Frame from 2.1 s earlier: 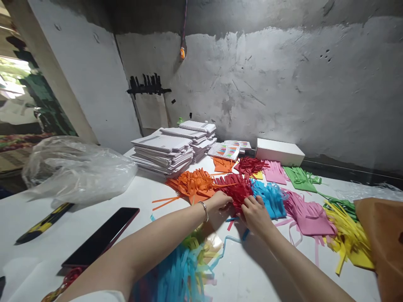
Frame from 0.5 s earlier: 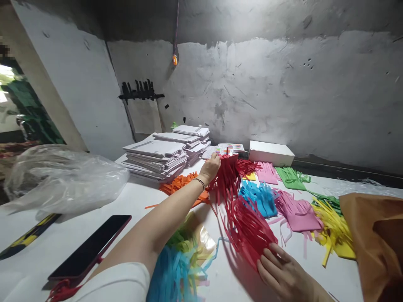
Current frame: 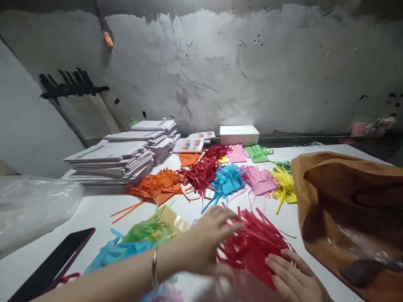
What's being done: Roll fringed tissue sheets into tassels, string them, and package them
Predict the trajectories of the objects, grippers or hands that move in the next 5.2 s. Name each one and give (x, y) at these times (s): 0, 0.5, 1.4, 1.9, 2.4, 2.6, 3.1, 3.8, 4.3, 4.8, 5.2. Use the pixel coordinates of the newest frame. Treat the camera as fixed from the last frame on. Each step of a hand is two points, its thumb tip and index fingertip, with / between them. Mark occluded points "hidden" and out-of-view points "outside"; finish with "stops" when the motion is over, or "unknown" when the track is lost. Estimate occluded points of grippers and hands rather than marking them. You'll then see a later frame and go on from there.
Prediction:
red fringed tissue sheet: (257, 250) outside outside outside outside outside outside outside outside outside outside
left hand: (232, 256)/(241, 224) outside outside (258, 290)/(279, 274) outside outside outside outside outside outside outside
right hand: (289, 285)/(271, 284) outside outside unknown

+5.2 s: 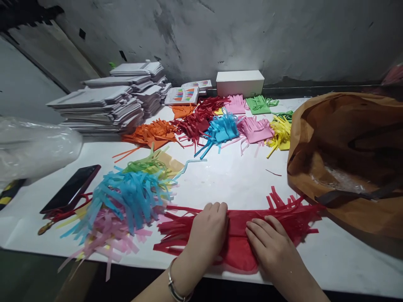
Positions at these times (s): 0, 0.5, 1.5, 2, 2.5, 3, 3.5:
left hand: (222, 215)/(224, 217) (230, 236)/(236, 237) (229, 231)/(231, 234) (224, 233)/(224, 240) (220, 235)/(223, 230) (228, 239)/(230, 238) (223, 230)/(229, 235)
right hand: (256, 237)/(242, 232) (260, 238)/(247, 235) (245, 232)/(240, 238) (265, 233)/(257, 237) (256, 231)/(246, 227) (241, 231)/(238, 242) (264, 228)/(254, 232)

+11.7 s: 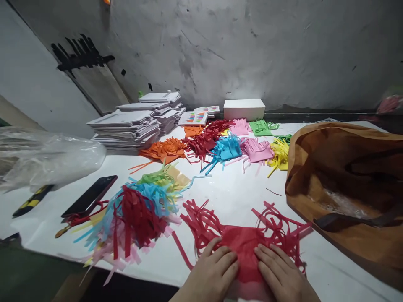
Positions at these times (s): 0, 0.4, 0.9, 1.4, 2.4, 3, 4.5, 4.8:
red fringed tissue sheet: (244, 250) (243, 250) (244, 243) (245, 242) (244, 240) (241, 248) (237, 254) (238, 252)
left hand: (239, 272)/(244, 268) (235, 265)/(240, 266) (232, 258)/(237, 267) (226, 236)/(225, 247) (234, 253)/(240, 248) (221, 241)/(222, 251) (217, 254)/(220, 262) (219, 249)/(221, 257)
right hand: (271, 274)/(255, 266) (254, 272)/(249, 251) (263, 276)/(255, 255) (260, 237)/(264, 252) (252, 258)/(243, 252) (262, 246)/(260, 255) (252, 236)/(257, 250) (259, 240)/(255, 249)

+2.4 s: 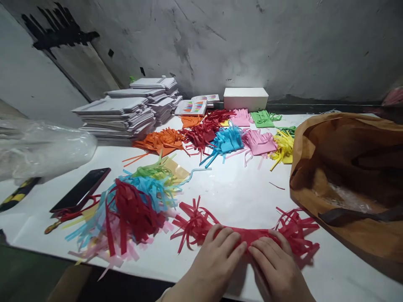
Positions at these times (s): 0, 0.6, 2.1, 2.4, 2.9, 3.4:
red fringed tissue sheet: (247, 237) (243, 244) (240, 251) (240, 249) (238, 253) (236, 257)
left hand: (237, 251)/(243, 246) (223, 238)/(224, 248) (219, 251)/(222, 259) (220, 245)/(223, 253) (226, 251)/(232, 257) (231, 253)/(231, 260)
right hand: (257, 256)/(247, 250) (265, 242)/(263, 251) (255, 233)/(260, 246) (262, 236)/(258, 246) (253, 250)/(243, 252) (250, 256)/(246, 269)

